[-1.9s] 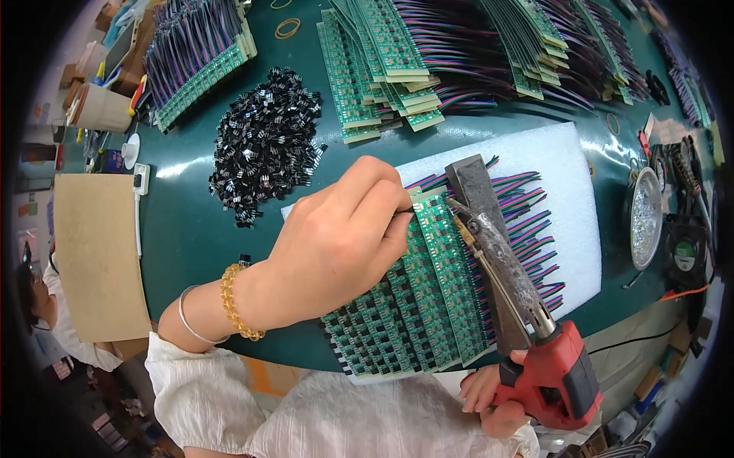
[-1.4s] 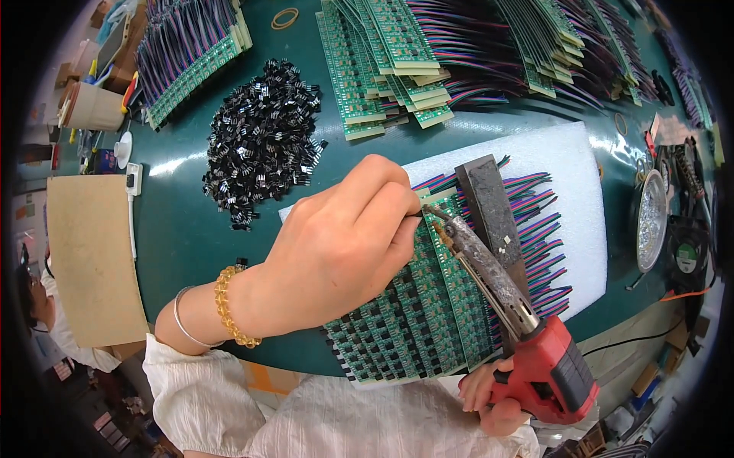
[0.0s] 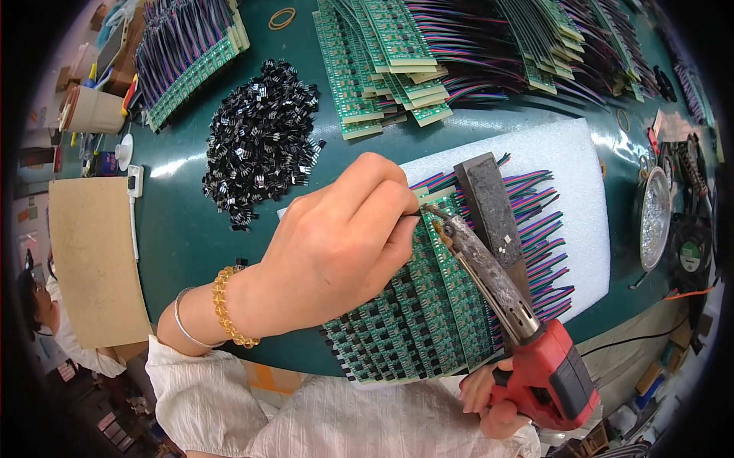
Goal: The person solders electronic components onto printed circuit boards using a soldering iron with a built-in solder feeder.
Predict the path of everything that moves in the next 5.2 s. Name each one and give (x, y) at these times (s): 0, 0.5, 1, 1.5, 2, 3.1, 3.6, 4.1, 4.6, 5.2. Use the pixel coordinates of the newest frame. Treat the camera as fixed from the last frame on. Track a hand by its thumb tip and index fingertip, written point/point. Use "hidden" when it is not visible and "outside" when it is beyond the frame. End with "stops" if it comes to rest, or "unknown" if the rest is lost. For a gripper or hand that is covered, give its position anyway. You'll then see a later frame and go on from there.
red soldering gun with solder feeder: (539, 349) (542, 356) (546, 354) (546, 351) (560, 358) (568, 347) (559, 348) (545, 330) (549, 337) (540, 359)
small black three-pin component: hidden hidden hidden hidden hidden (240, 290) (272, 326) hidden hidden (417, 226)
right hand: (488, 435)/(501, 357) (506, 423)/(512, 359) (500, 433)/(508, 348) (500, 430)/(502, 357) (512, 434)/(515, 357) (530, 408)/(534, 336) (498, 402)/(520, 342) (464, 374)/(508, 338) (476, 393)/(513, 335) (513, 438)/(483, 382)

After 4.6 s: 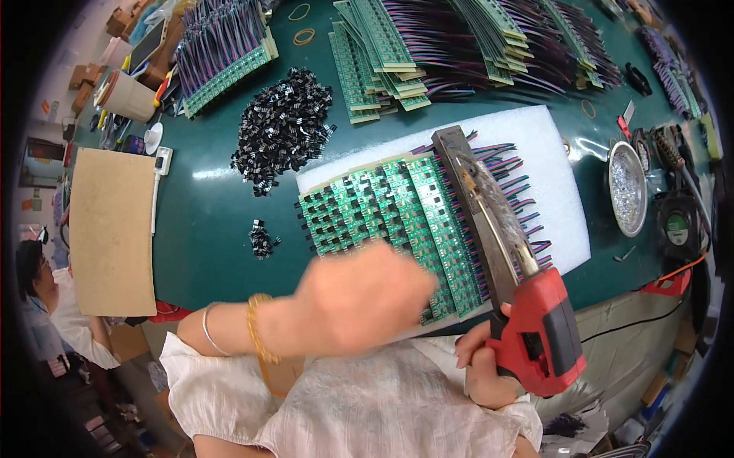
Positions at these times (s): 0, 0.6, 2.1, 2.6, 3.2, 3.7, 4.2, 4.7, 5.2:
red soldering gun with solder feeder: (536, 295) (529, 317) (525, 326) (529, 327) (532, 321) (535, 303) (550, 289) (540, 296) (533, 298)
small black three-pin component: hidden hidden hidden hidden hidden hidden hidden (273, 241) (275, 226)
left hand: (401, 293)/(411, 281) (389, 197)/(393, 187) unknown
right hand: (470, 356)/(500, 297) (514, 401)/(475, 340) (502, 393)/(492, 326) (507, 392)/(497, 337) (510, 382)/(503, 319) (507, 366)/(503, 304) (526, 348)/(521, 288) (501, 356)/(506, 293) (490, 354)/(499, 295)

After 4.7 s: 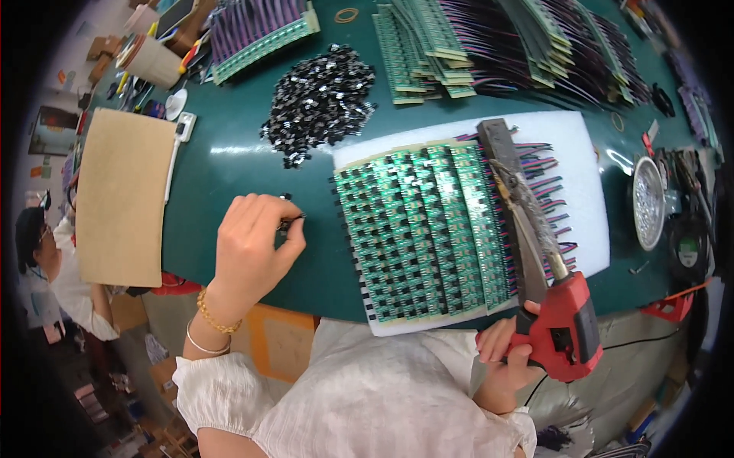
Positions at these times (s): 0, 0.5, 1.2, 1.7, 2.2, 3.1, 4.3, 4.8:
red soldering gun with solder feeder: (564, 298) (557, 299) (539, 298) (552, 315) (565, 324) (555, 333) (558, 325) (562, 302)
small black three-pin component: (302, 216) (307, 200) hidden hidden (453, 188) stops
left hand: (293, 222)/(293, 221) (301, 208)/(298, 207) (442, 365)/(455, 350) (435, 260)/(445, 252) (435, 192)/(444, 180) (431, 193)/(442, 181) (430, 192)/(441, 180) (440, 189)/(441, 180)
right hand: (523, 353)/(531, 292) (513, 351)/(524, 293) (463, 349)/(504, 305) (492, 359)/(524, 308) (537, 394)/(526, 321) (531, 391)/(507, 347) (535, 380)/(525, 326) (538, 362)/(527, 303)

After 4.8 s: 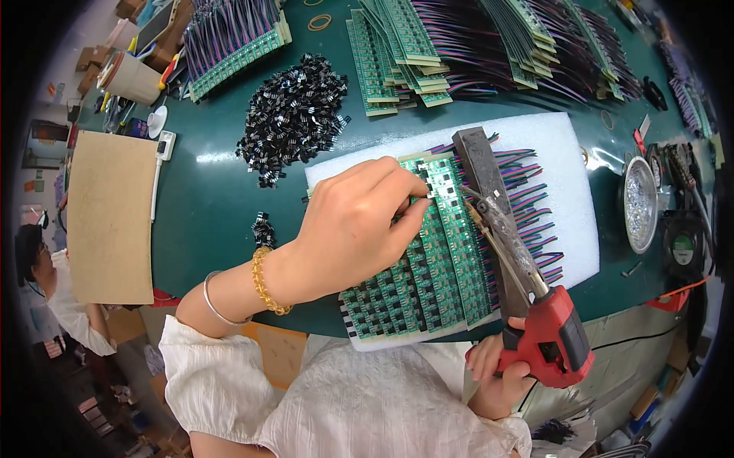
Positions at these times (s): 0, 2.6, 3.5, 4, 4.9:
red soldering gun with solder feeder: (548, 313) (544, 316) (548, 302) (567, 299) (560, 310)
right hand: (523, 375)/(512, 312) (523, 381)/(504, 326) (520, 365)/(513, 303) (547, 354)/(534, 296) (474, 357)/(518, 305)

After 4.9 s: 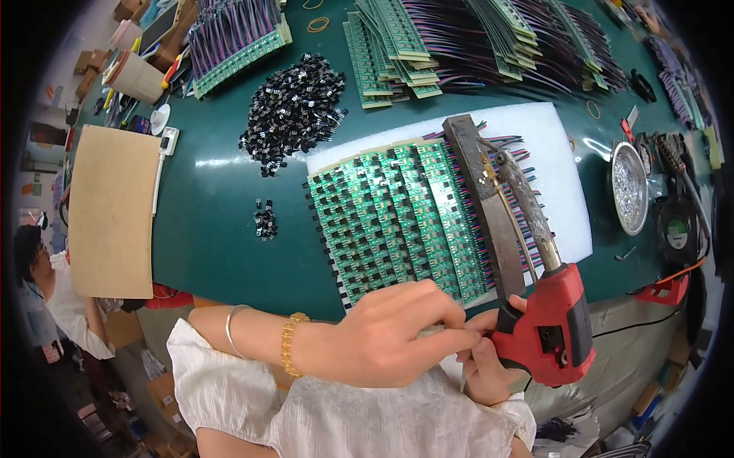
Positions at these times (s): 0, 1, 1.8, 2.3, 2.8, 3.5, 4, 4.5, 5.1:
red soldering gun with solder feeder: (556, 290) (554, 326) (543, 315) (545, 327) (541, 332) (560, 307) (563, 302) (557, 308) (557, 301)
left hand: (441, 344)/(460, 333) (411, 201)/(418, 189) (408, 202)/(418, 191) unknown
right hand: (473, 339)/(515, 287) (513, 377)/(519, 318) (521, 388)/(503, 326) (521, 384)/(500, 343) (518, 387)/(504, 334) (534, 366)/(519, 309) (540, 356)/(529, 300) (528, 361)/(524, 305) (467, 356)/(515, 307)

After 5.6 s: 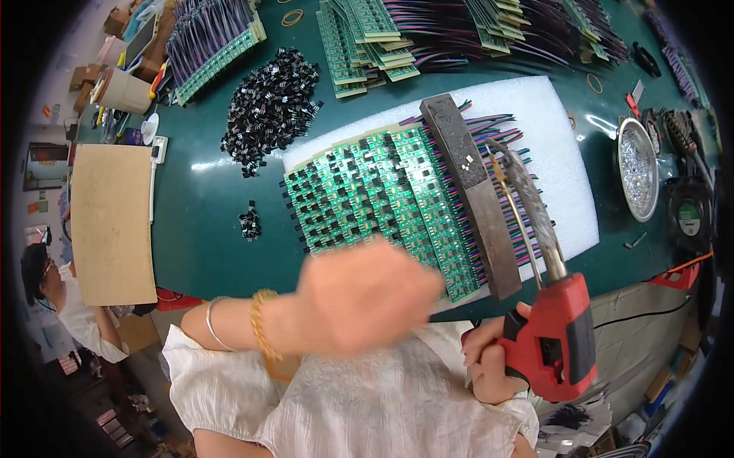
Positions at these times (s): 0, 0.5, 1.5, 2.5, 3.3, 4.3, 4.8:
red soldering gun with solder feeder: (561, 301) (538, 327) (535, 335) (532, 329) (533, 327) (647, 292) (631, 292)
left hand: (409, 294)/(420, 282) (392, 205)/(397, 193) (395, 204)/(401, 195) (397, 202)/(399, 195) (396, 203)/(398, 196) (353, 186)/(347, 171) (258, 203)/(253, 204)
right hand: (479, 344)/(516, 298) (511, 387)/(506, 320) (501, 397)/(488, 339) (499, 396)/(496, 324) (504, 384)/(494, 335) (622, 322)/(624, 283) (598, 333)/(604, 285)

